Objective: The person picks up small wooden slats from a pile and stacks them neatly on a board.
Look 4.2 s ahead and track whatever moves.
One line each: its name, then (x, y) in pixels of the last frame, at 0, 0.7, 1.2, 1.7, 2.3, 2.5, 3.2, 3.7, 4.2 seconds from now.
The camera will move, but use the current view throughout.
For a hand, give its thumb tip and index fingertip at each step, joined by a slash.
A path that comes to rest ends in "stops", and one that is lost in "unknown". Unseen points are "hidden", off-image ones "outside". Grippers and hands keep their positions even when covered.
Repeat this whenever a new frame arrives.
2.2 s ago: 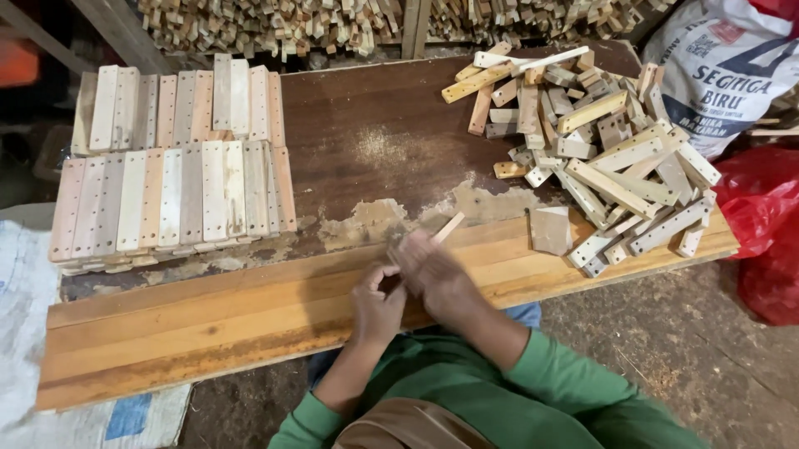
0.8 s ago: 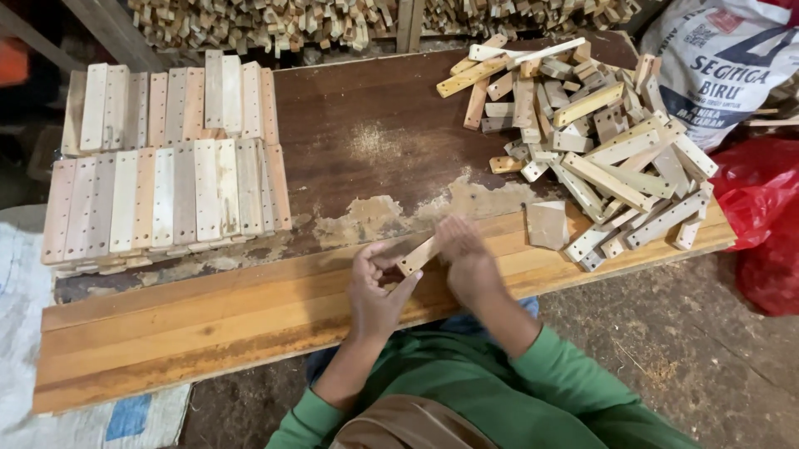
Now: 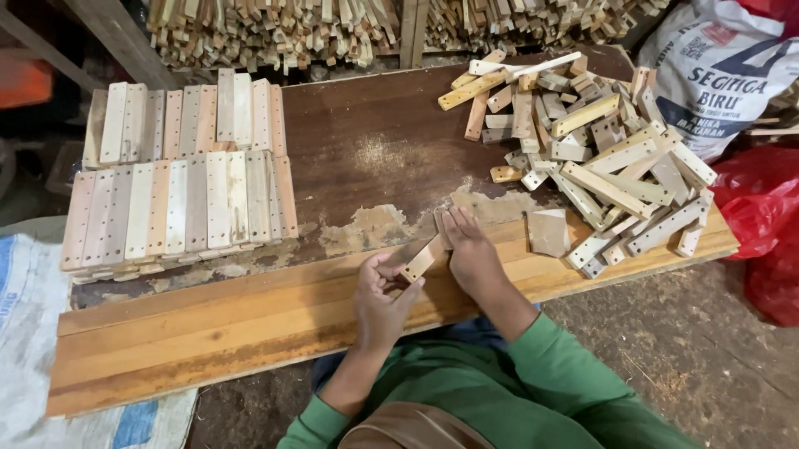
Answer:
pinkish wooden slat: (428, 256) (439, 239) (426, 255) (424, 254) (424, 256) (424, 257) (426, 251) (322, 194) (188, 117)
brown sanding block: (446, 227) (415, 251) (436, 229) (439, 224) (432, 237) (443, 230) (424, 237) hidden hidden
left hand: (422, 282)/(385, 255) (418, 282)/(387, 254) (419, 281)/(387, 252) (418, 278)/(391, 257) (410, 279)/(403, 276) (412, 281)/(403, 277) (409, 282)/(402, 278) (311, 237)/(296, 233) (200, 169)/(183, 170)
right hand: (454, 241)/(433, 219) (441, 273)/(415, 244) (448, 255)/(424, 226) (453, 237)/(434, 213) (454, 259)/(428, 233) (453, 250)/(434, 226) (440, 252)/(418, 230) (361, 190)/(367, 194) (186, 135)/(204, 116)

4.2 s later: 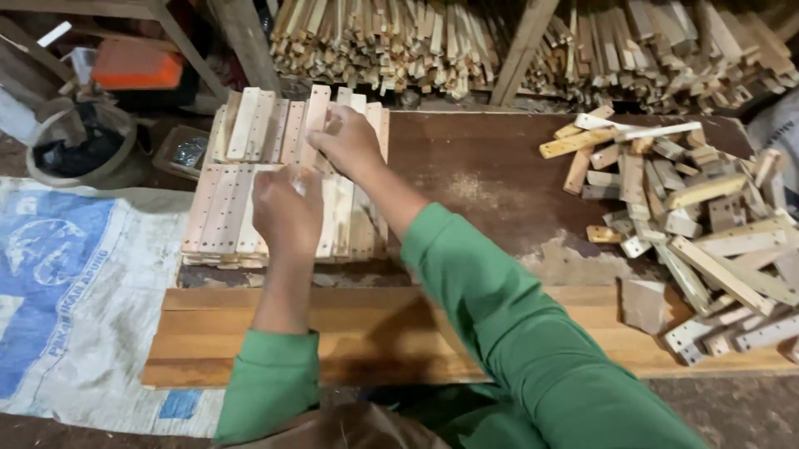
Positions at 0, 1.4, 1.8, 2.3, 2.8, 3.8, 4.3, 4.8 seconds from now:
pinkish wooden slat: (315, 127) (289, 126) stops
yellowish wooden slat: (604, 233) (604, 233) (596, 234) (519, 300) (521, 299) (505, 301) stops
brown sanding block: hidden (596, 287) (601, 285) (551, 290) (504, 298) (516, 275) (511, 271) (519, 266)
left hand: (315, 176)/(297, 174) (575, 250)/(570, 216) (573, 249)/(565, 231) (499, 332)/(477, 308) (494, 332)/(479, 312) (488, 330)/(473, 309) stops
right hand: (306, 142)/(322, 126) (591, 280)/(608, 271) (609, 278)/(622, 276) (550, 305)/(548, 277) (518, 320)/(504, 288) (527, 301)/(507, 271) (520, 288)/(504, 261) (532, 285)/(517, 257)

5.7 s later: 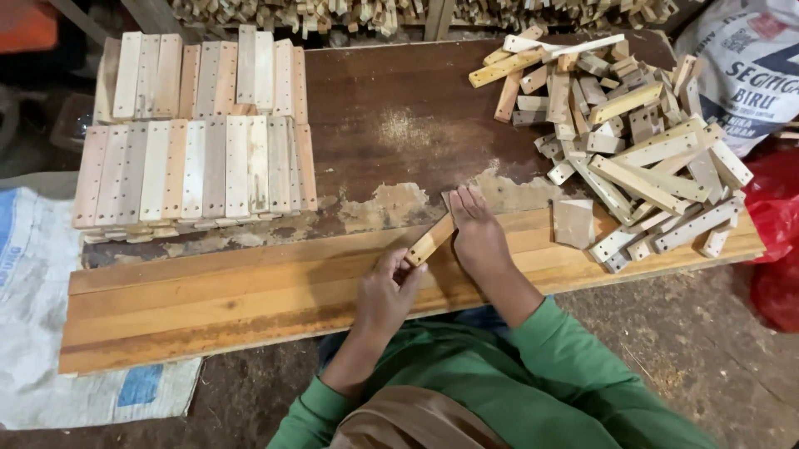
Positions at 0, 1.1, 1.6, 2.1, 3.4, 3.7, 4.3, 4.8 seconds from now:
yellowish wooden slat: (433, 238) (444, 227) (429, 236) (435, 236) (436, 243) (443, 240) (455, 248) (443, 238)
brown sanding block: (453, 205) (421, 243) (445, 210) (439, 232) (446, 215) (457, 198) (470, 213) (468, 217)
left hand: (426, 270)/(409, 253) (418, 275)/(405, 254) (418, 270)/(404, 251) (421, 258)/(408, 255) (426, 269)/(415, 263) (428, 269)/(419, 264) (445, 271)/(436, 262) (442, 267)/(426, 246)
right hand: (463, 226)/(448, 196) (436, 254)/(416, 232) (450, 236)/(432, 213) (458, 243)/(444, 219) (457, 234)/(443, 214) (463, 218)/(453, 205) (481, 220)/(460, 204) (476, 238)/(461, 208)

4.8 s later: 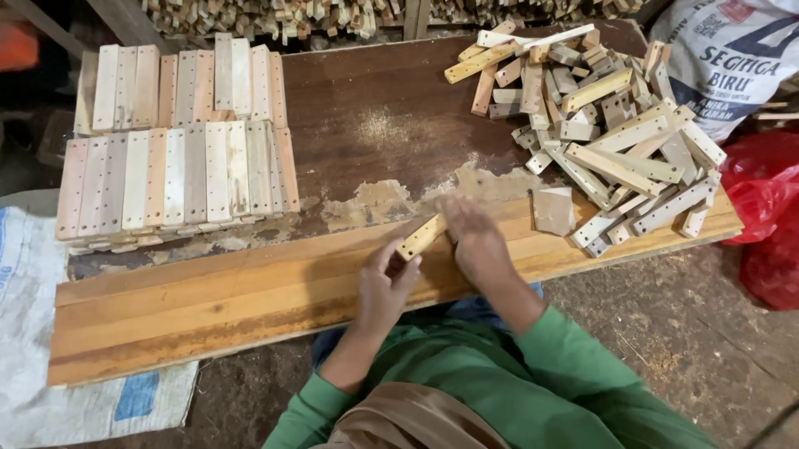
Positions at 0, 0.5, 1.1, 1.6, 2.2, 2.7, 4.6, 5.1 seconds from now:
yellowish wooden slat: (424, 234) (432, 231) (430, 231) (421, 232) (414, 238) (425, 227) (417, 225) (256, 151)
brown sanding block: (451, 213) (429, 238) (418, 237) (432, 215) (426, 209) (407, 242) (444, 190) (283, 127)
left hand: (423, 263)/(408, 243) (415, 264)/(401, 244) (415, 267)/(403, 250) (411, 266)/(396, 251) (411, 265)/(397, 250) (408, 268)/(397, 252) (402, 255)/(391, 248) (253, 186)/(229, 182)
right hand: (460, 234)/(444, 205) (447, 256)/(427, 223) (432, 256)/(412, 227) (450, 242)/(424, 214) (431, 237)/(418, 206) (427, 255)/(411, 224) (463, 195)/(444, 174) (287, 136)/(291, 120)

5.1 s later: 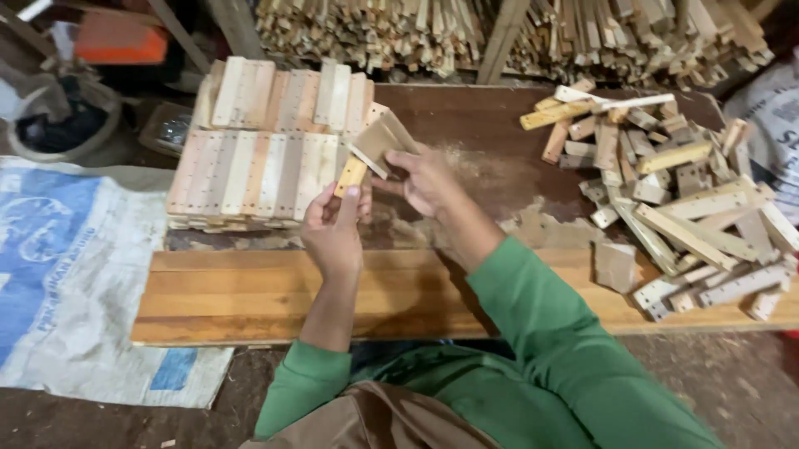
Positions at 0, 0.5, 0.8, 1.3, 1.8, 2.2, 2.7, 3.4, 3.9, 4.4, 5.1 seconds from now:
yellowish wooden slat: (358, 160) (288, 102) (288, 90) stops
pale wooden slat: (605, 216) (605, 216) (605, 216) (605, 216) (605, 216) (622, 212) (643, 206) (517, 244) (509, 257) (510, 263) (509, 256)
brown sanding block: (383, 142) (291, 81) (284, 90) (473, 146) (684, 278) (688, 264) (786, 258) (684, 229) (709, 242) (523, 256) (480, 277)
left hand: (355, 189)/(333, 182) (294, 127)/(279, 129) (290, 124)/(279, 125) (410, 156)/(399, 146) (602, 248)/(608, 218) (635, 216)/(646, 180) (607, 218)/(615, 206) (505, 264)/(492, 240) (497, 284)/(482, 262) (494, 288)/(473, 255) (487, 285)/(465, 253)
right hand: (387, 150)/(390, 137) (294, 94)/(300, 86) (285, 99)/(294, 94) (472, 155)/(478, 146) (681, 274)/(685, 276) (680, 263)/(693, 264) (785, 258)/outside (674, 229)/(678, 228) (705, 242)/(715, 236) (531, 279)/(514, 252) (505, 293)/(484, 262)

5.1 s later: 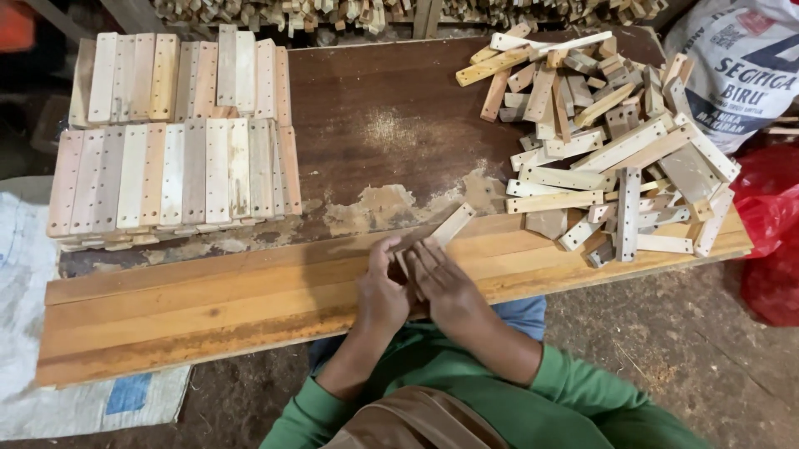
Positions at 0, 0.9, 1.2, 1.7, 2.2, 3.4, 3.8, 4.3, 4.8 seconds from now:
pale wooden slat: (442, 233) (436, 230) (435, 232) (435, 229) (431, 225) (424, 232) (431, 227) (427, 231) (427, 235)
brown sanding block: (411, 262) (424, 254) (424, 248) (407, 258) (409, 254) (418, 229) (406, 238) (424, 219) (451, 196)
left hand: (421, 268)/(394, 237) (418, 265)/(387, 233) (415, 265)/(385, 231) (413, 264)/(383, 232) (411, 264)/(382, 228) (402, 260)/(395, 258) (406, 265)/(397, 260) stops
right hand: (439, 275)/(414, 246) (442, 276)/(420, 244) (451, 267)/(429, 229) (433, 282)/(410, 245) (437, 271)/(411, 240) (428, 242)/(405, 234) (428, 249)/(398, 238) (444, 241)/(418, 219) (454, 215)/(440, 188)

